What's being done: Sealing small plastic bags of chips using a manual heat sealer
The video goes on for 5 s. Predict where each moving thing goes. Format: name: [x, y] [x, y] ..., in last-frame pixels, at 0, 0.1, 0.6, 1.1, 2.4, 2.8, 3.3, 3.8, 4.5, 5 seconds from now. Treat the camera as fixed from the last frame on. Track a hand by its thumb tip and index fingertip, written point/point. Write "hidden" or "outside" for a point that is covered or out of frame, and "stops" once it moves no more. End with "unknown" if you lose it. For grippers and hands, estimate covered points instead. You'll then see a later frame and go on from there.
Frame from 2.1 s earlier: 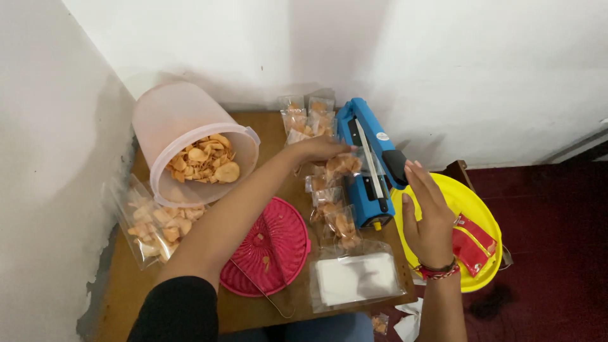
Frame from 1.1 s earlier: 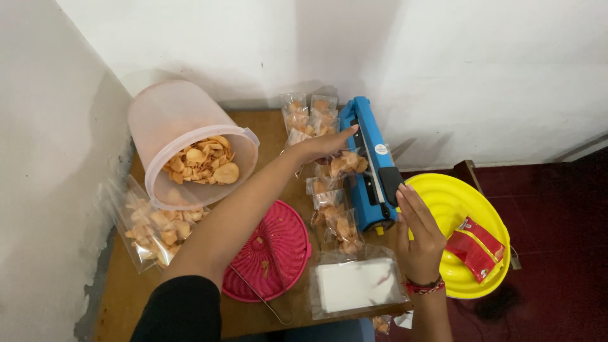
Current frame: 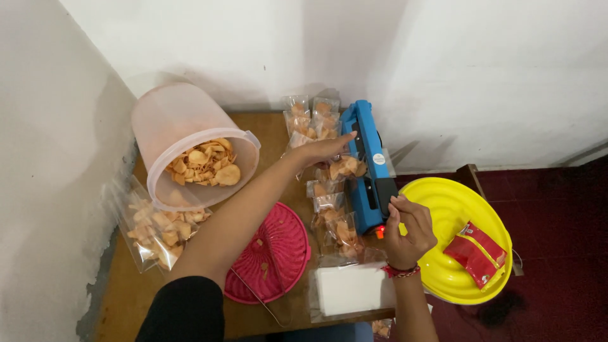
small clear bag of chips: [347, 167] [347, 168] [347, 168] [347, 168] [353, 166] [348, 170] [332, 224] [328, 250] [328, 252] [334, 254]
left hand: [358, 131]/[347, 149] [361, 130]/[350, 146] [360, 136]/[347, 150] [362, 134]/[348, 149] [354, 154]/[346, 162] [350, 161]/[342, 170] [315, 226]/[319, 227] [319, 253]/[325, 239] [320, 257]/[324, 244] [322, 255]/[326, 233]
right hand: [393, 206]/[389, 204] [396, 206]/[389, 204] [399, 207]/[390, 205] [399, 208]/[391, 204] [446, 187]/[424, 179] [441, 204]/[423, 196] [380, 241]/[383, 219] [349, 235]/[351, 221] [357, 228]/[346, 226] [373, 218]/[352, 215]

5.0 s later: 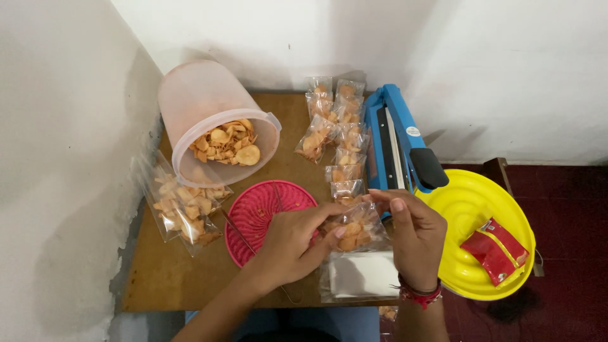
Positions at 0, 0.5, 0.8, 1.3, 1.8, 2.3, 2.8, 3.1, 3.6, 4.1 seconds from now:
small clear bag of chips: [353, 231] [354, 196] [372, 165] [374, 157] stops
left hand: [341, 230]/[347, 210] [351, 179]/[350, 191] [373, 156]/[371, 158] [379, 146]/[376, 150] [379, 141]/[378, 147] stops
right hand: [395, 198]/[374, 194] [465, 195]/[464, 174] [442, 189]/[438, 171] [433, 198]/[428, 185] [436, 202]/[423, 190] [434, 205]/[420, 195] [434, 207]/[419, 197] [434, 207]/[419, 198] [434, 208]/[420, 198] [439, 200]/[432, 183]

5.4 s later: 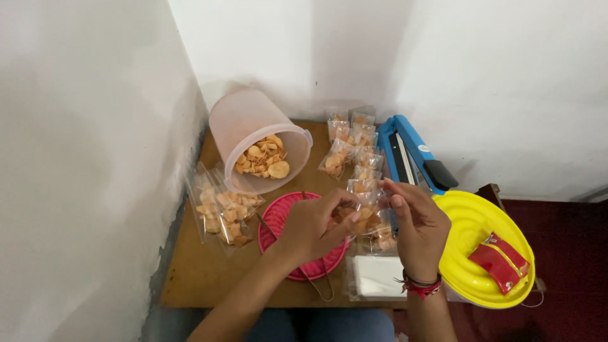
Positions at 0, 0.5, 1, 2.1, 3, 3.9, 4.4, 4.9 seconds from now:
small clear bag of chips: [362, 215] [339, 231] [340, 231] [325, 237] [390, 177] stops
left hand: [357, 216]/[357, 203] [330, 233]/[330, 222] [330, 230]/[320, 198] [315, 234]/[322, 226] [396, 163]/[388, 172] stops
right hand: [396, 194]/[387, 183] [356, 210]/[348, 205] [369, 209]/[365, 195] [351, 222]/[349, 212] [438, 204]/[443, 191] [434, 213]/[434, 202] [443, 220]/[432, 207] [443, 216]/[433, 207]

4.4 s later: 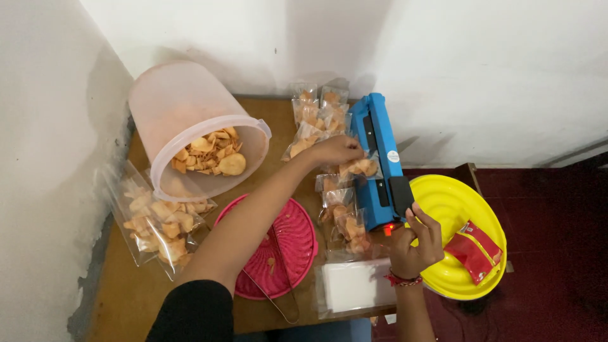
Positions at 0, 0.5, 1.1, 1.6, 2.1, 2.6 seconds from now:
small clear bag of chips: [360, 167] [361, 166] [362, 164] [360, 170] [338, 239] [273, 305]
left hand: [367, 153]/[362, 162] [369, 153]/[359, 161] [368, 154]/[364, 158] [364, 155]/[357, 160] [333, 248]/[336, 223] [260, 316]/[233, 251]
right hand: [419, 226]/[408, 213] [420, 222]/[410, 212] [420, 220]/[409, 210] [436, 211]/[444, 190] [368, 217]/[368, 213] [353, 275]/[273, 234]

